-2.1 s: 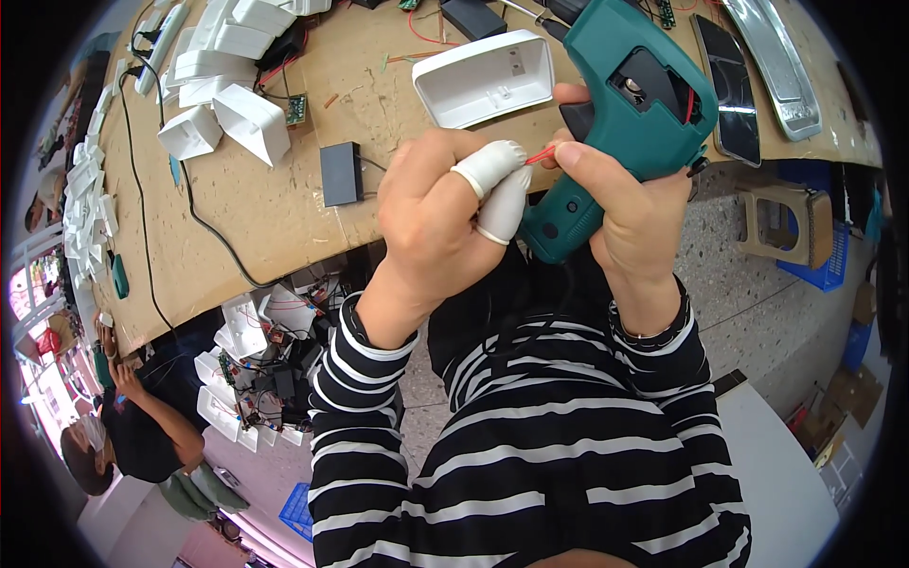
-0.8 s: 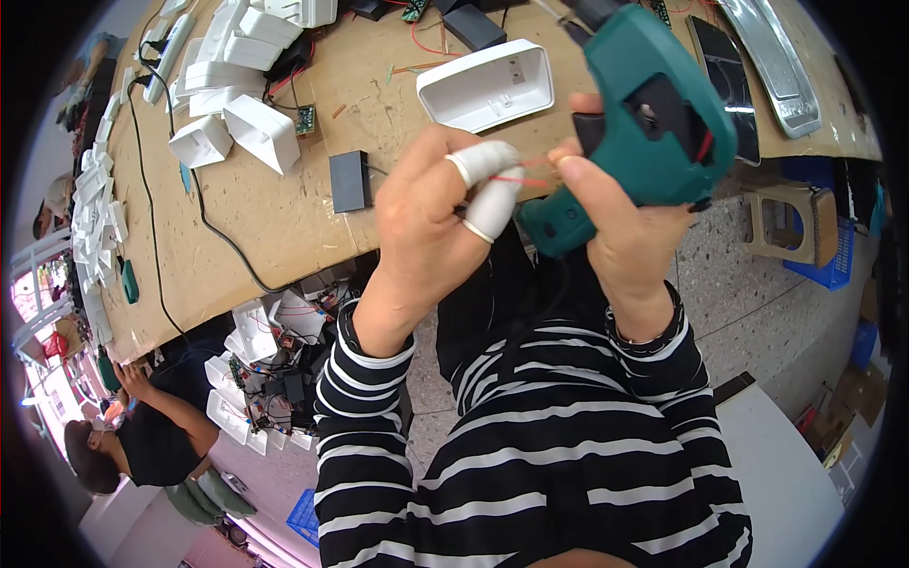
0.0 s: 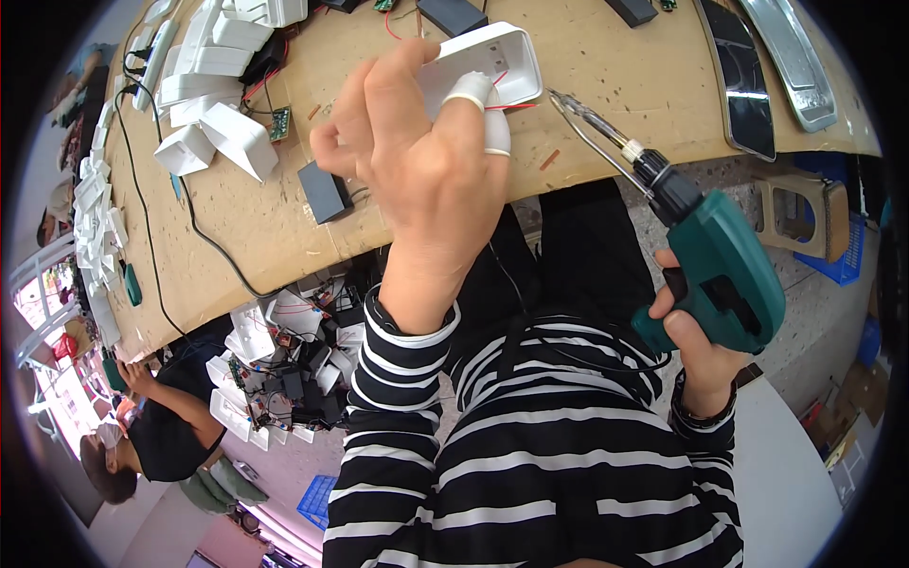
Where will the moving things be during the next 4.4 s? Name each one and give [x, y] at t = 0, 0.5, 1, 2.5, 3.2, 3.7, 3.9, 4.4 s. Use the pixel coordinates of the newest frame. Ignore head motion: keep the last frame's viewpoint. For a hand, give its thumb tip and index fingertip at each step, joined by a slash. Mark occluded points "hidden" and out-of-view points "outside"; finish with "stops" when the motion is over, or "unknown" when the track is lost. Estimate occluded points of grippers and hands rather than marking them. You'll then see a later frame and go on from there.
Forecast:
teal soldering gun: [717, 263] [703, 236] [690, 215] [682, 210] [686, 216] [697, 237] [711, 254] [730, 260]
left hand: [465, 111]/[466, 98] [458, 104]/[455, 105] [475, 92]/[472, 73] [470, 93]/[465, 82] [470, 92]/[465, 81] [480, 91]/[470, 72] [486, 99]/[475, 69] [483, 94]/[470, 78]
right hand: [671, 317]/[697, 231] [653, 297]/[674, 211] [644, 275]/[671, 190] [636, 274]/[655, 210] [636, 282]/[656, 215] [643, 300]/[669, 219] [649, 310]/[677, 224] [669, 307]/[703, 222]

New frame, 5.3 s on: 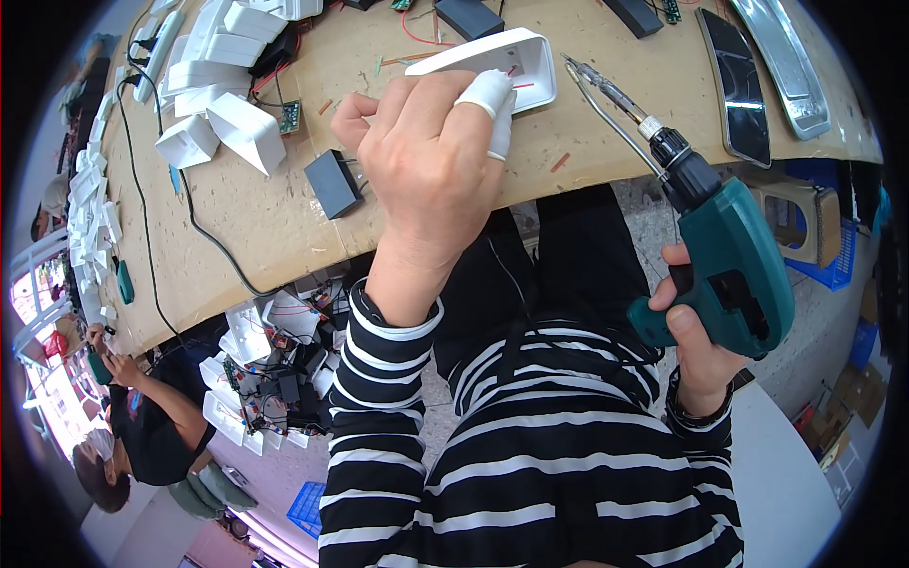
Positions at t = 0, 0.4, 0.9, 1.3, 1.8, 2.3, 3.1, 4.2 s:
teal soldering gun: [733, 260] [724, 262] [713, 259] [700, 246] [695, 236] [693, 224] [685, 213] [683, 221]
left hand: [481, 105]/[487, 96] [487, 93]/[489, 81] [478, 97]/[474, 91] [482, 78]/[476, 74] [496, 77]/[490, 70] stops
right hand: [673, 307]/[705, 224] [664, 310]/[695, 227] [653, 316]/[680, 231] [639, 305]/[662, 226] [637, 297]/[660, 217] [636, 283]/[660, 203] [635, 272]/[655, 203] [629, 279]/[653, 211]

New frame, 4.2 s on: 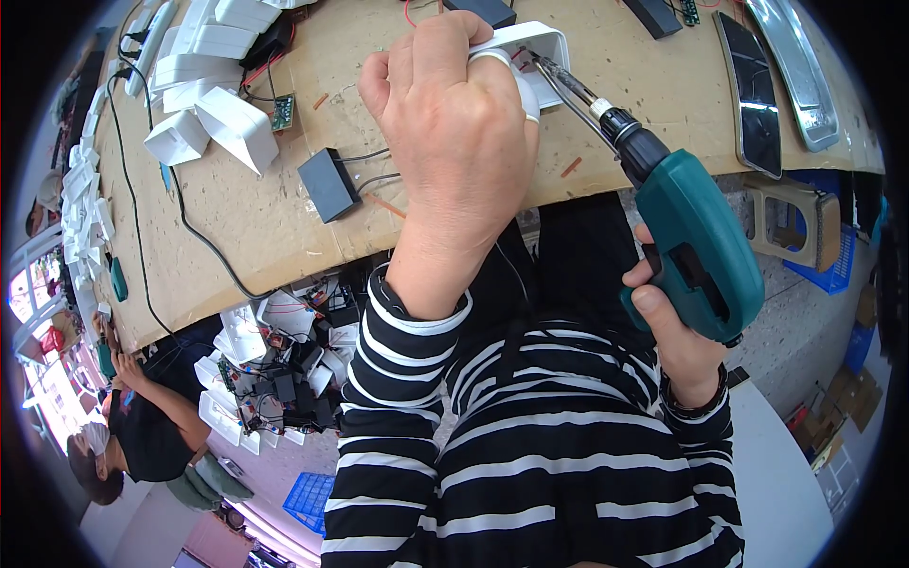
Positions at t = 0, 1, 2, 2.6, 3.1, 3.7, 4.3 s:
teal soldering gun: [695, 236] [692, 230] [690, 231] [691, 228] [692, 231] [722, 271] [755, 269]
right hand: [636, 291]/[665, 223] [630, 283]/[659, 235] [634, 286]/[663, 213] [629, 283]/[658, 234] [636, 289]/[667, 216] [653, 319]/[688, 235] [696, 308]/[734, 224]

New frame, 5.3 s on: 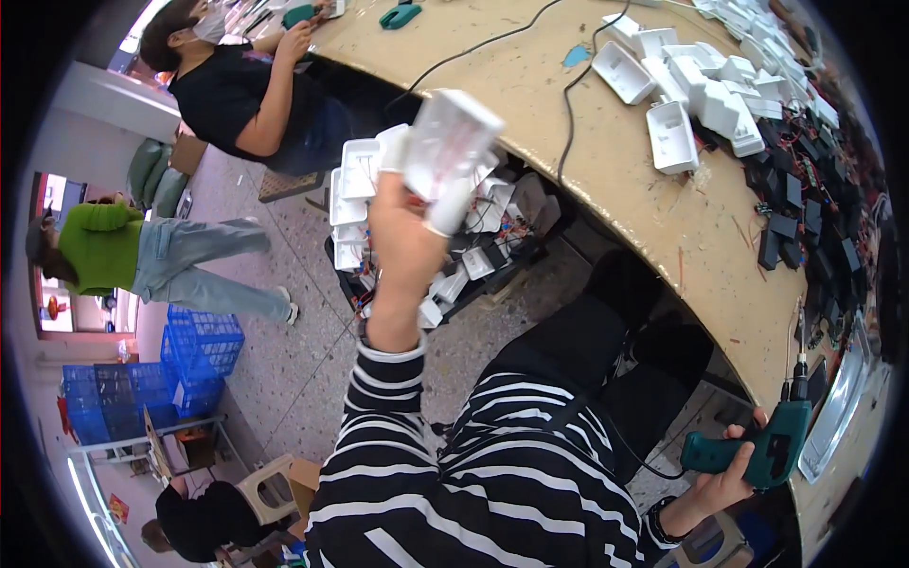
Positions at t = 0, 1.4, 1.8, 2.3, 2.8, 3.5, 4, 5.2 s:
teal soldering gun: [778, 440] [777, 457] [773, 456] [773, 459] [774, 461] [803, 388] [793, 298] [763, 308]
white plastic housing: [670, 138] [674, 134] [675, 176] [715, 241] [728, 279] stops
black module with red wires: [708, 137] [708, 137] [708, 137] [708, 137] [708, 137] hidden hidden [658, 194]
left hand: [473, 179]/[419, 127] [687, 165]/[667, 154] [675, 194]/[657, 166] [690, 224]/[720, 205] [707, 193]/[724, 187] [681, 157]/[680, 137] [715, 250]/[731, 212] [709, 286]/[705, 289]
right hand: [751, 442]/[777, 421] [754, 456]/[779, 438] [749, 454]/[775, 437] [748, 456]/[775, 440] [750, 460]/[776, 443] [776, 423]/[786, 360] [779, 333]/[769, 262] [745, 340]/[731, 287]

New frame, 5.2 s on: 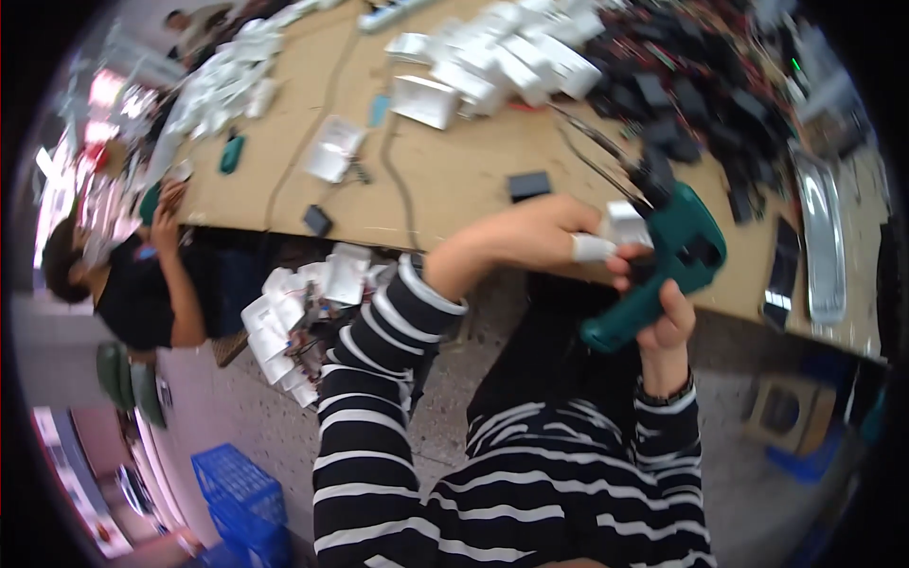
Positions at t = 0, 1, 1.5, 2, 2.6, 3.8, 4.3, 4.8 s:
teal soldering gun: [682, 239] [719, 265] [715, 295] [709, 297] [713, 303] [742, 400] [724, 384] [723, 367]
black module with red wires: [528, 186] [531, 206] [533, 205] [534, 204] [536, 207] [512, 200] [507, 194] [502, 191]
left hand: [611, 257]/[611, 259] [632, 272]/[638, 258] [620, 248]/[626, 236] [620, 248]/[624, 234] [619, 263]/[624, 249] [627, 254]/[627, 246] [633, 238]/[629, 234] [630, 234]/[631, 223]
right hand: [675, 285]/[639, 236] [668, 290]/[699, 248] [655, 320]/[691, 274] [651, 321]/[687, 276] [655, 314]/[681, 279] [704, 417]/[726, 376] [683, 408]/[707, 362] [685, 391]/[711, 346]

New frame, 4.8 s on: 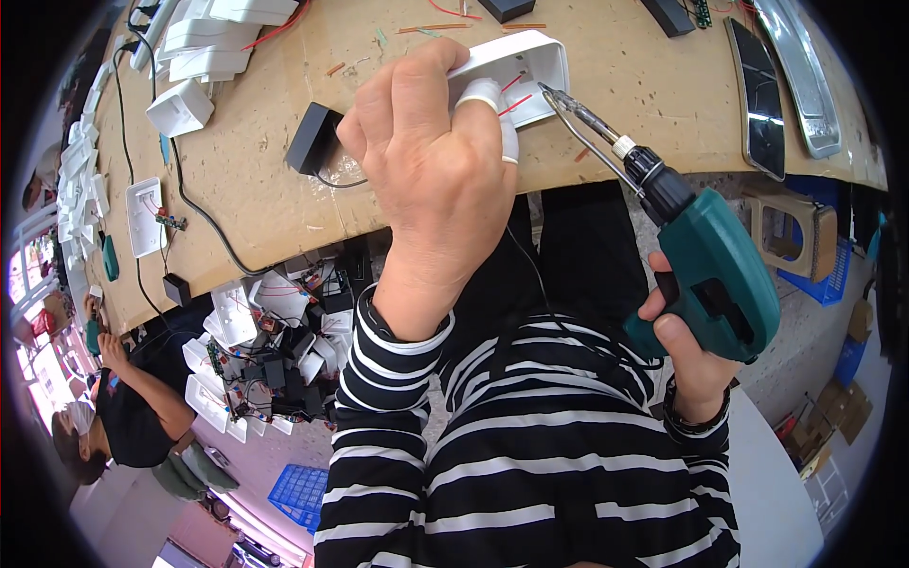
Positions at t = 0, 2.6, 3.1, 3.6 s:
teal soldering gun: [714, 270] [702, 242] [711, 255] [735, 287]
left hand: [485, 108]/[477, 91] [472, 119]/[468, 128] [470, 118]/[465, 128] [482, 106]/[467, 102]
right hand: [660, 320]/[687, 234] [644, 298]/[671, 238] [653, 310]/[683, 236] [676, 340]/[711, 245]

